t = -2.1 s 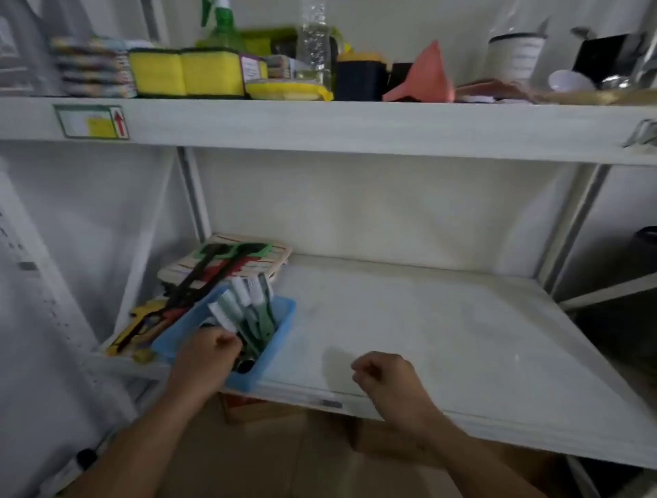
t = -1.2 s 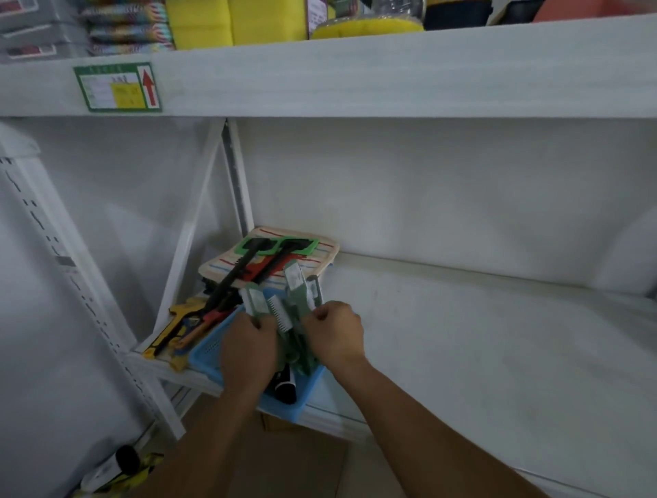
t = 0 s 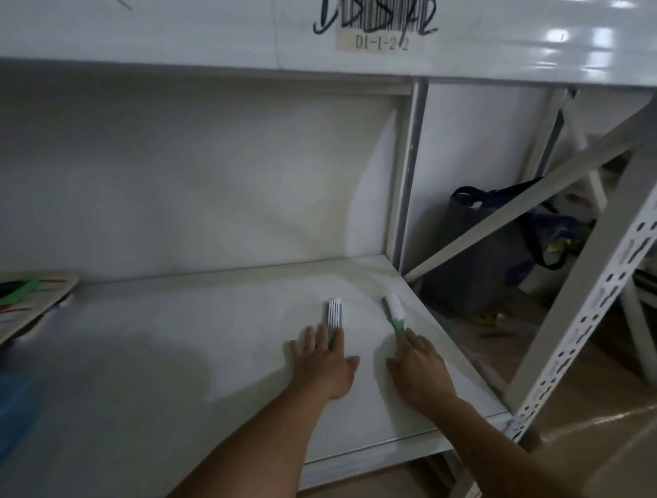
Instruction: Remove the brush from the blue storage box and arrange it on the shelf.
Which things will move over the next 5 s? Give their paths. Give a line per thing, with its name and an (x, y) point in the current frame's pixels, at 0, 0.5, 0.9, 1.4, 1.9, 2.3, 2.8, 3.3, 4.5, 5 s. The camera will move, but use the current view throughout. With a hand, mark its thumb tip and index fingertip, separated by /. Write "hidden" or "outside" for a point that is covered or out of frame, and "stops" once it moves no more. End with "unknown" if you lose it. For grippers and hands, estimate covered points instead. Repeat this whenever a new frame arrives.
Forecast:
small green brush: hidden hidden hidden outside (249, 354) (292, 327) stops
small green brush: hidden hidden hidden outside (357, 329) (376, 321) stops
long dark green brush: hidden hidden hidden hidden hidden hidden hidden hidden (274, 389) (315, 399)
dark green brush: hidden hidden hidden hidden hidden hidden hidden hidden (380, 373) (359, 366)
left hand: (355, 353)/(336, 325) (49, 424)/(62, 423) outside outside (218, 379)/(228, 391) (278, 355)/(264, 310) outside outside (268, 415)/(279, 417) (304, 415)/(309, 389)
right hand: (391, 356)/(403, 333) (164, 394)/(165, 365) outside outside (361, 340)/(353, 350) (377, 339)/(385, 324) (51, 402)/(43, 400) outside (388, 421)/(383, 388) (358, 397)/(359, 367)

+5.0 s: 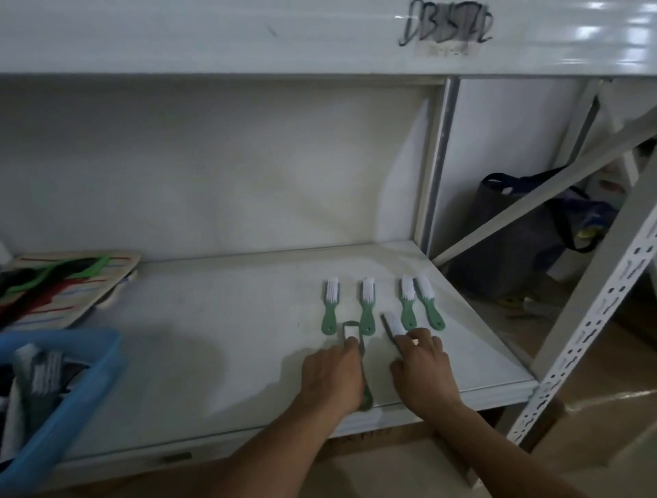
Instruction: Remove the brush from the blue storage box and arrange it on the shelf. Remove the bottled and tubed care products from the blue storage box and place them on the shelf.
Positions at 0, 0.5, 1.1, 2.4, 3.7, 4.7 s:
long dark green brush: (356, 361) (358, 361) (358, 361) (358, 361) (384, 350) (345, 361)
dark green brush: (396, 334) (398, 353) stops
large light green brush: hidden hidden hidden (339, 358) (320, 332) (331, 362)
left hand: (349, 372)/(352, 351) (59, 396)/(65, 408) (9, 359)/(7, 382) (331, 377)/(333, 370) (331, 382)/(338, 372) outside
right hand: (396, 359)/(396, 334) (160, 381)/(152, 368) (38, 398)/(44, 385) (454, 361)/(465, 342) (384, 373)/(381, 361) (45, 390)/(53, 375)

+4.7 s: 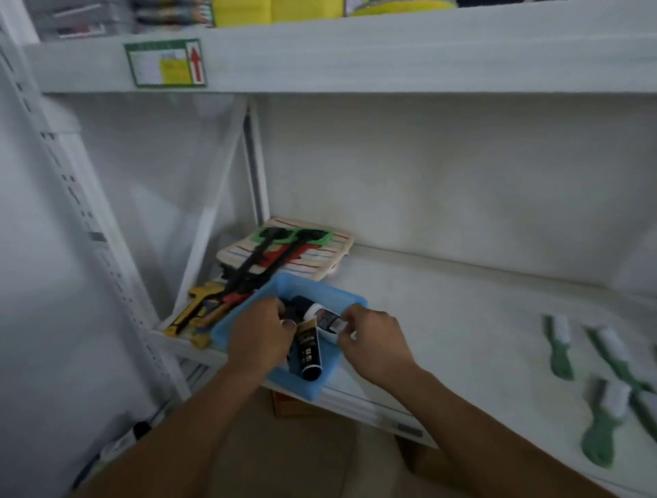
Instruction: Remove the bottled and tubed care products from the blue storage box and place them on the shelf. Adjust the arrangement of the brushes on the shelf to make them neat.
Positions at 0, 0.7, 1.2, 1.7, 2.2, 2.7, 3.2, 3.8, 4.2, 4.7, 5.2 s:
small green brush: (560, 346) (560, 346) (560, 346) (560, 346) (560, 346) (560, 346) (560, 346) (560, 346) (560, 346) (560, 346) (577, 337)
white bottle with black cap: (284, 329) (329, 253) (491, 353) (485, 357) stops
white bottle with black cap: (273, 330) (273, 330) (273, 330) (273, 330) (272, 321) (275, 305) (390, 233) (450, 293) stops
white bottle with black cap: (320, 316) (320, 316) (320, 316) (320, 316) (318, 315) (305, 304) (477, 211) (512, 305) stops
black and yellow tube: (309, 349) (383, 281) (552, 375) (547, 377) stops
left hand: (290, 316)/(284, 314) (339, 271)/(333, 263) (486, 373)/(489, 352) (423, 348)/(436, 321) (266, 321)/(258, 311) (276, 323)/(271, 320) (395, 237)/(396, 240) (455, 310)/(450, 296) (424, 280)/(426, 262) (623, 386)/(631, 366) (572, 368)/(571, 360)
right hand: (344, 330)/(344, 320) (372, 295)/(382, 280) (534, 389)/(550, 370) (570, 367)/(600, 323) (333, 313)/(337, 294) (315, 318)/(319, 309) (474, 229)/(470, 224) (511, 327)/(510, 312) (653, 339)/(646, 318) outside (646, 378)/(644, 371)

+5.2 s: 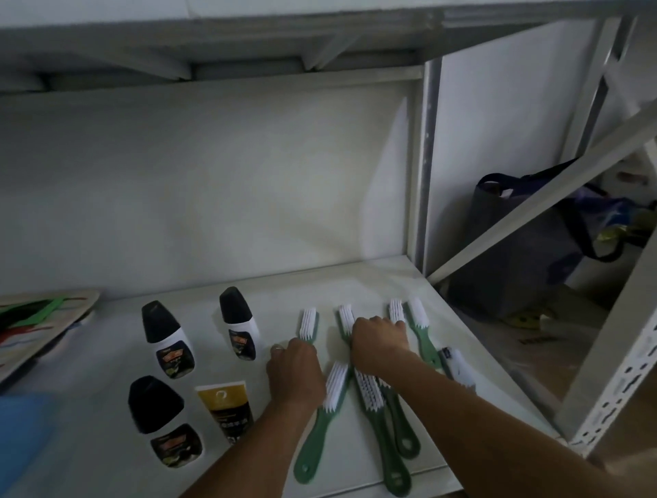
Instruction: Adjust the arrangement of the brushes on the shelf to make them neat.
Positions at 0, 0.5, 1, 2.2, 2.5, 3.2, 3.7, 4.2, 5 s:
small green brush: (423, 332) (423, 332) (418, 315) (415, 314) (408, 308) (413, 314) stops
small green brush: (308, 331) (316, 321) (317, 320) (317, 322) (317, 321) (317, 327) stops
small green brush: (396, 312) (396, 312) (398, 319) (379, 317) stops
long dark green brush: (381, 426) (381, 426) (381, 426) (381, 426) (381, 426) (366, 405) (361, 394) (364, 401) (369, 417)
dark green brush: (400, 419) (400, 419) (400, 419) (400, 419) (400, 419) (400, 419) (383, 377) (410, 395) (408, 392)
large light green brush: (322, 419) (322, 419) (322, 419) (322, 419) (322, 419) (330, 414) (325, 403) (338, 434) (338, 434)
gray-blue brush: (460, 372) (460, 372) (460, 372) (460, 372) (460, 372) (460, 372) (460, 372) (460, 372) (463, 386)
left hand: (304, 367)/(308, 356) (318, 359)/(329, 354) (351, 343)/(361, 336) (314, 356)/(325, 345) (313, 355)/(323, 344) (344, 440)/(328, 403) (341, 423)/(329, 395) (401, 457)/(395, 447) (456, 472)/(447, 440)
right hand: (360, 348)/(360, 341) (354, 337)/(352, 332) (389, 354)/(399, 350) (421, 333)/(421, 327) (417, 327)/(414, 319) (376, 438)/(376, 434) (372, 419)/(366, 424) (419, 425)/(418, 434) (480, 422)/(468, 413)

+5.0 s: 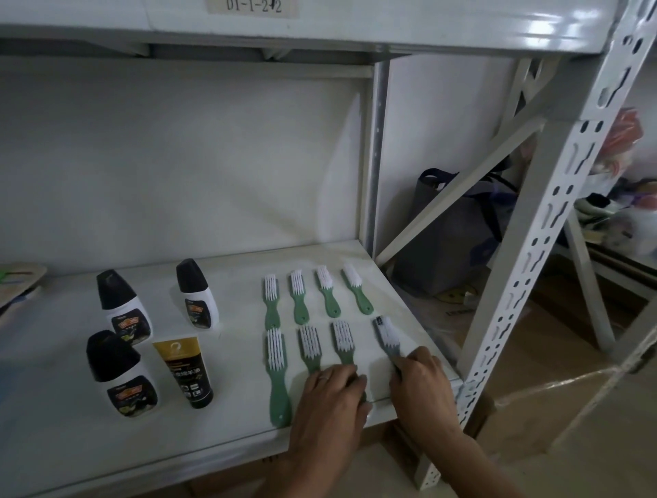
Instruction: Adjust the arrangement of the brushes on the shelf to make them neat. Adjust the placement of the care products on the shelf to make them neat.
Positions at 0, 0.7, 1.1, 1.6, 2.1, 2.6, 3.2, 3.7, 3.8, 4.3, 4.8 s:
large light green brush: (277, 376) (277, 376) (277, 374) (276, 376) (229, 373) stops
gray-blue brush: (391, 344) (384, 345) (388, 358) (386, 354) (366, 341) (345, 326) stops
white bottle with black cap: (121, 374) (121, 374) (121, 374) (121, 374) (121, 374) (134, 372) (156, 373) (161, 376) stops
white bottle with black cap: (124, 307) (124, 307) (124, 307) (124, 307) (124, 307) (124, 307) (124, 307) (124, 307) (122, 306) (152, 307) (149, 308)
white bottle with black cap: (196, 294) (196, 294) (196, 294) (196, 294) (196, 294) (196, 294) (196, 294) (196, 294) (195, 293) (226, 301) (227, 302)
black and yellow tube: (187, 371) (187, 371) (187, 371) (187, 371) (187, 371) (200, 368) (223, 364) (231, 367) stops
left hand: (375, 404)/(371, 382) (367, 389)/(364, 363) (289, 436)/(292, 414) (285, 440)/(289, 417) (93, 459)/(77, 431) (145, 408)/(146, 379) (155, 415)/(159, 376) (131, 351)/(106, 324) (137, 340)/(120, 321) (167, 334)/(174, 315) (161, 322)/(176, 321)
right hand: (399, 368)/(391, 363) (396, 366)/(389, 362) (414, 402)/(401, 385) (414, 403)/(402, 381) (309, 369)/(306, 343) (191, 409)/(194, 386) (219, 403)/(212, 377) (200, 328)/(212, 301) (192, 326)/(199, 304) (226, 328)/(219, 313) (229, 330)/(221, 314)

